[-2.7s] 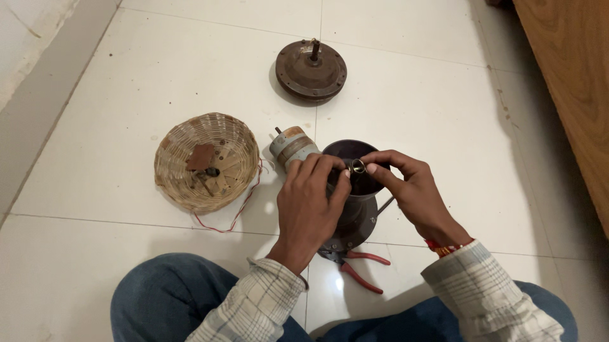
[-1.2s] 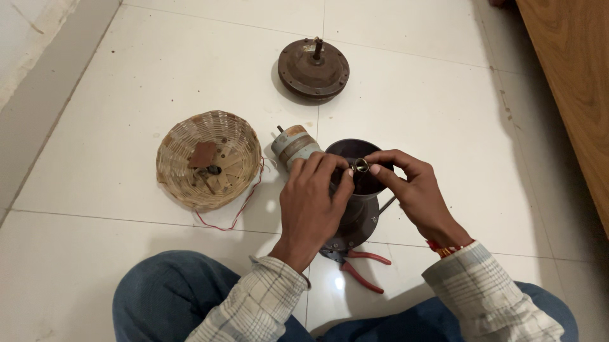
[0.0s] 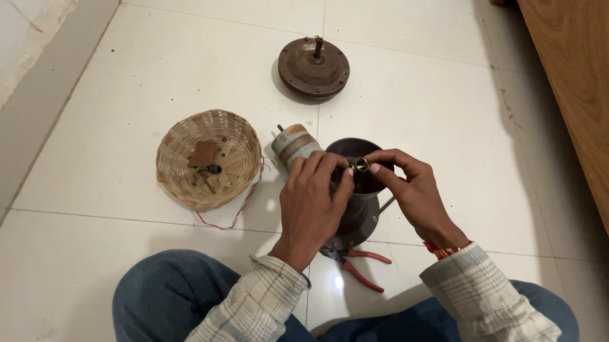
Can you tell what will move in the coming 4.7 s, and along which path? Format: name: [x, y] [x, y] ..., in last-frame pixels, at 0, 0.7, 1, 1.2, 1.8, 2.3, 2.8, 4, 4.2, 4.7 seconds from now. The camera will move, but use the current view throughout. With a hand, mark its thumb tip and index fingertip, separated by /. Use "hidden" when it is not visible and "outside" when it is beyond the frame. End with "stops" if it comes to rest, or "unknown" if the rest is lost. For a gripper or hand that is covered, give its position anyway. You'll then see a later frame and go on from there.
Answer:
small metal bracket plate: hidden hidden hidden hidden [368, 168] [368, 168] [368, 168] [380, 163] stops
right hand: [374, 168]/[365, 162] [373, 169]/[367, 161] [374, 171]/[367, 163] [373, 171]/[366, 163] [373, 174]/[364, 160] [369, 177]/[359, 161] [368, 177]/[364, 162] [384, 173]/[381, 155] stops

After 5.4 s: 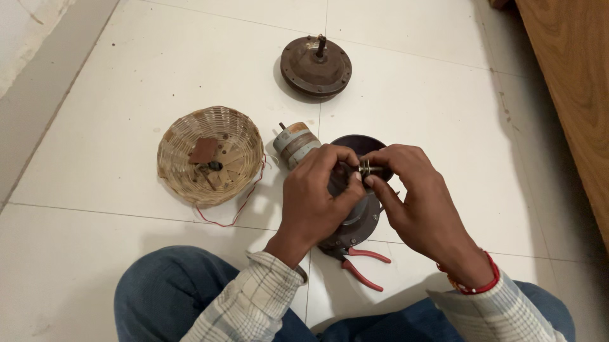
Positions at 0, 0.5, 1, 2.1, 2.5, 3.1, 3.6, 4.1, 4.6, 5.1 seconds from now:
right hand: [369, 182]/[367, 161] [372, 179]/[370, 159] [383, 168]/[380, 151] [380, 177]/[376, 160] [380, 177]/[376, 160] [378, 177]/[375, 162] [379, 179]/[375, 162] [382, 173]/[374, 172] [391, 166]/[378, 165] [385, 168]/[378, 168]

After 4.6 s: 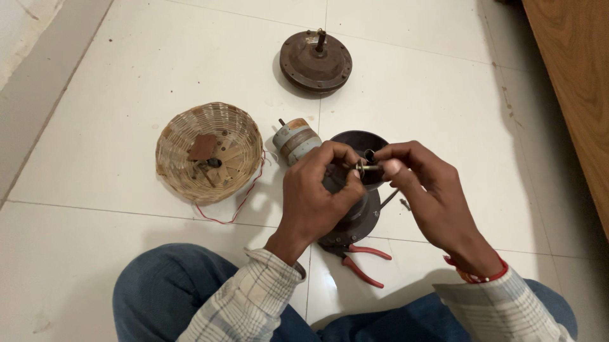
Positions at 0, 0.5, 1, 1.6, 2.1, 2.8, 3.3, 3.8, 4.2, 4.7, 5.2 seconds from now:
metal bolt: [369, 167] [367, 166] [366, 166] [367, 165] [366, 165] [367, 167] [369, 169] [380, 157] stops
small metal bracket plate: [362, 168] [361, 167] [360, 166] [360, 166] [360, 166] [363, 168] [363, 170] [371, 160] [369, 167] [367, 166] [373, 160]
left hand: [356, 175]/[350, 162] [356, 174]/[350, 160] [354, 173]/[349, 159] [354, 173]/[348, 159] [355, 172]/[348, 159] [357, 174]/[350, 163] [356, 173]/[349, 162] [356, 161]/[357, 152] [363, 162]/[358, 157] [361, 160]/[359, 159] [365, 165]/[363, 151]
right hand: [392, 163]/[379, 162] [385, 164]/[379, 164] [380, 170]/[374, 161] [381, 171]/[379, 155] [378, 174]/[377, 159] [377, 176]/[373, 159] [376, 178]/[375, 159] [387, 162]/[385, 150] [382, 167]/[381, 154] stops

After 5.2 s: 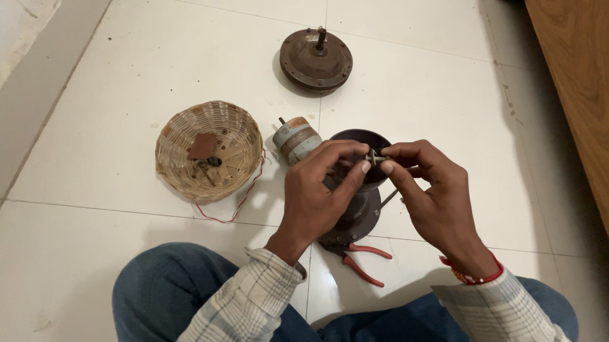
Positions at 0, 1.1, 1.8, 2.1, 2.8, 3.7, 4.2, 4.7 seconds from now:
metal bolt: [377, 159] [376, 158] [374, 158] [372, 158] [374, 161] [374, 161] [375, 163] [422, 142]
small metal bracket plate: [373, 159] [371, 157] [368, 157] [369, 158] [368, 161] [369, 159] [370, 162] [416, 151]
left hand: [365, 164]/[363, 150] [363, 163]/[359, 152] [361, 158]/[357, 159] [361, 164]/[358, 152] [360, 159]/[355, 159] [361, 165]/[356, 159] [364, 170]/[361, 158] [349, 156]/[348, 146]
right hand: [385, 165]/[384, 154] [383, 165]/[384, 155] [382, 166]/[383, 153] [380, 167]/[381, 155] [381, 168]/[382, 156] [383, 167]/[383, 155] [382, 170]/[382, 158] [437, 143]/[431, 146]

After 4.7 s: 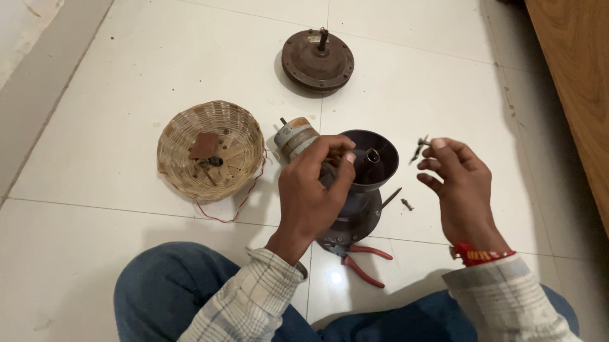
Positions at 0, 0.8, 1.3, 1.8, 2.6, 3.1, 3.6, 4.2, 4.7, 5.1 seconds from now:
dark fan canopy cup: [364, 160] [364, 160] [365, 160] [368, 161] [370, 160] [368, 161] [373, 156] [383, 143] [386, 143] [388, 144]
metal bolt: [422, 143] [417, 207] [414, 210] [414, 215] stops
small metal bracket plate: [417, 152] [418, 206] [415, 211] [415, 216] stops
left hand: [350, 156]/[349, 146] [321, 149]/[316, 143] [339, 157]/[326, 160] [344, 159]/[327, 159] [362, 168]/[336, 179] [362, 170]/[338, 182] [359, 162]/[345, 166] [353, 154]/[351, 140] [355, 162]/[352, 133] [351, 171]/[345, 128]
right hand: [438, 145]/[431, 147] [428, 205]/[422, 204] [432, 209]/[429, 205] [433, 156]/[423, 147] [373, 192]/[381, 157] [369, 195]/[378, 158] [371, 192]/[380, 154] [380, 181]/[396, 139] [383, 183]/[401, 141] [383, 186]/[405, 143]

